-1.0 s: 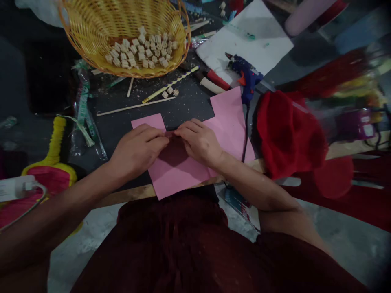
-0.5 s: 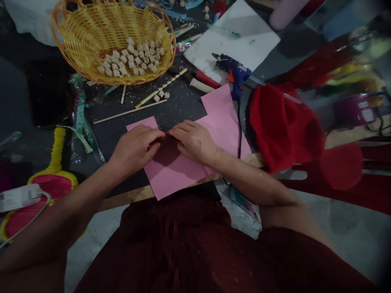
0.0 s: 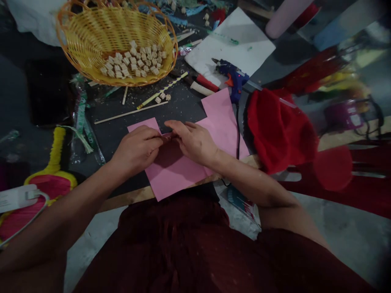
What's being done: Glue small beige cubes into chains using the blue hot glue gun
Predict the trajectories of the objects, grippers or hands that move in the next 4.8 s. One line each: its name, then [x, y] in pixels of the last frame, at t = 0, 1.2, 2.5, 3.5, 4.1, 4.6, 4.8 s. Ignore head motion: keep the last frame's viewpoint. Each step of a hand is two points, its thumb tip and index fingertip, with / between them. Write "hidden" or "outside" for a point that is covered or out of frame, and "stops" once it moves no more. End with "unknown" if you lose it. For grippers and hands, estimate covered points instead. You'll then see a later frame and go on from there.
blue hot glue gun: [234, 77] [233, 74] [203, 136] [202, 130] stops
right hand: [178, 135]/[165, 123] [234, 84]/[239, 99] [206, 155]/[204, 150] [206, 141]/[203, 143] [206, 142]/[202, 144] [207, 142]/[203, 145] [207, 143]/[205, 147]

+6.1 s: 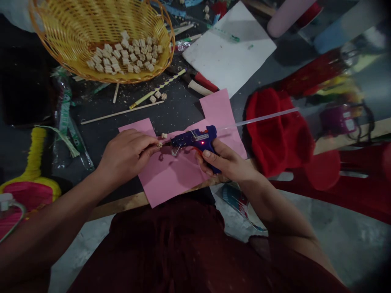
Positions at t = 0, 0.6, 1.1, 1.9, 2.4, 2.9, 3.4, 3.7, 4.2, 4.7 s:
blue hot glue gun: [199, 139] [199, 141] [200, 138] [212, 134] [269, 66] [263, 64] [244, 77] stops
small beige cube: [164, 135] [164, 135] [164, 135] [164, 135] [164, 135] [164, 135] [164, 135] [163, 136] [169, 141] [167, 143]
right hand: [204, 152]/[203, 155] [203, 155]/[203, 158] [205, 151]/[202, 155] [220, 145]/[209, 150] [267, 67]/[256, 79] [276, 58]/[253, 77] [193, 122]/[182, 119] [167, 133]/[159, 135] [171, 143]/[169, 142] [175, 144]/[166, 140]

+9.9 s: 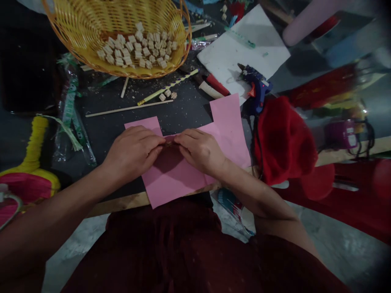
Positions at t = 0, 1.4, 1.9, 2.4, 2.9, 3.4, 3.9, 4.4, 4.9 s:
right hand: [180, 143]/[173, 145] [180, 145]/[176, 148] [182, 145]/[175, 147] [181, 146]/[173, 141] [192, 150]/[192, 152] [196, 158]/[188, 153] [185, 155]/[179, 151] [189, 156]/[181, 151] [189, 162]/[202, 135]

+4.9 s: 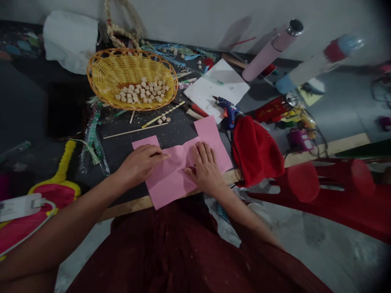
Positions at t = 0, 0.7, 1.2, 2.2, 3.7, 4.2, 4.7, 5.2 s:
pink paper sheet: [184, 164] [186, 156] stops
small beige cube: hidden hidden hidden hidden [175, 131] [174, 154] stops
right hand: [183, 169]/[192, 147] [185, 163]/[184, 147] [185, 146]/[190, 155] [160, 83]/[153, 83] [176, 131]/[175, 130] [175, 157]/[171, 154] stops

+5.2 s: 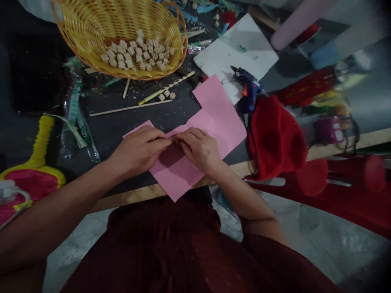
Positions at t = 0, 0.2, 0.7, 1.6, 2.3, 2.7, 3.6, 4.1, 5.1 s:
blue hot glue gun: [249, 83] [249, 83] [249, 83] [249, 83] [249, 83] [249, 83] [249, 83] [249, 83] [241, 149]
chain of beige cubes: [172, 141] [171, 141] [170, 141] [170, 141] [170, 141] [168, 144] [184, 146] [176, 137] [174, 135]
left hand: [164, 147]/[171, 144] [164, 146]/[171, 143] [163, 146]/[171, 145] [166, 148]/[168, 147] [164, 147]/[168, 146] [146, 137]/[164, 131] [191, 150]/[187, 128] [179, 140]/[178, 135] [176, 138]/[173, 130]
right hand: [181, 140]/[174, 140] [183, 141]/[174, 139] [183, 140]/[175, 139] [184, 140]/[177, 138] [184, 140]/[177, 138] [187, 142]/[178, 139] [205, 136]/[200, 119] [248, 95]/[251, 105] [239, 170]/[220, 161]

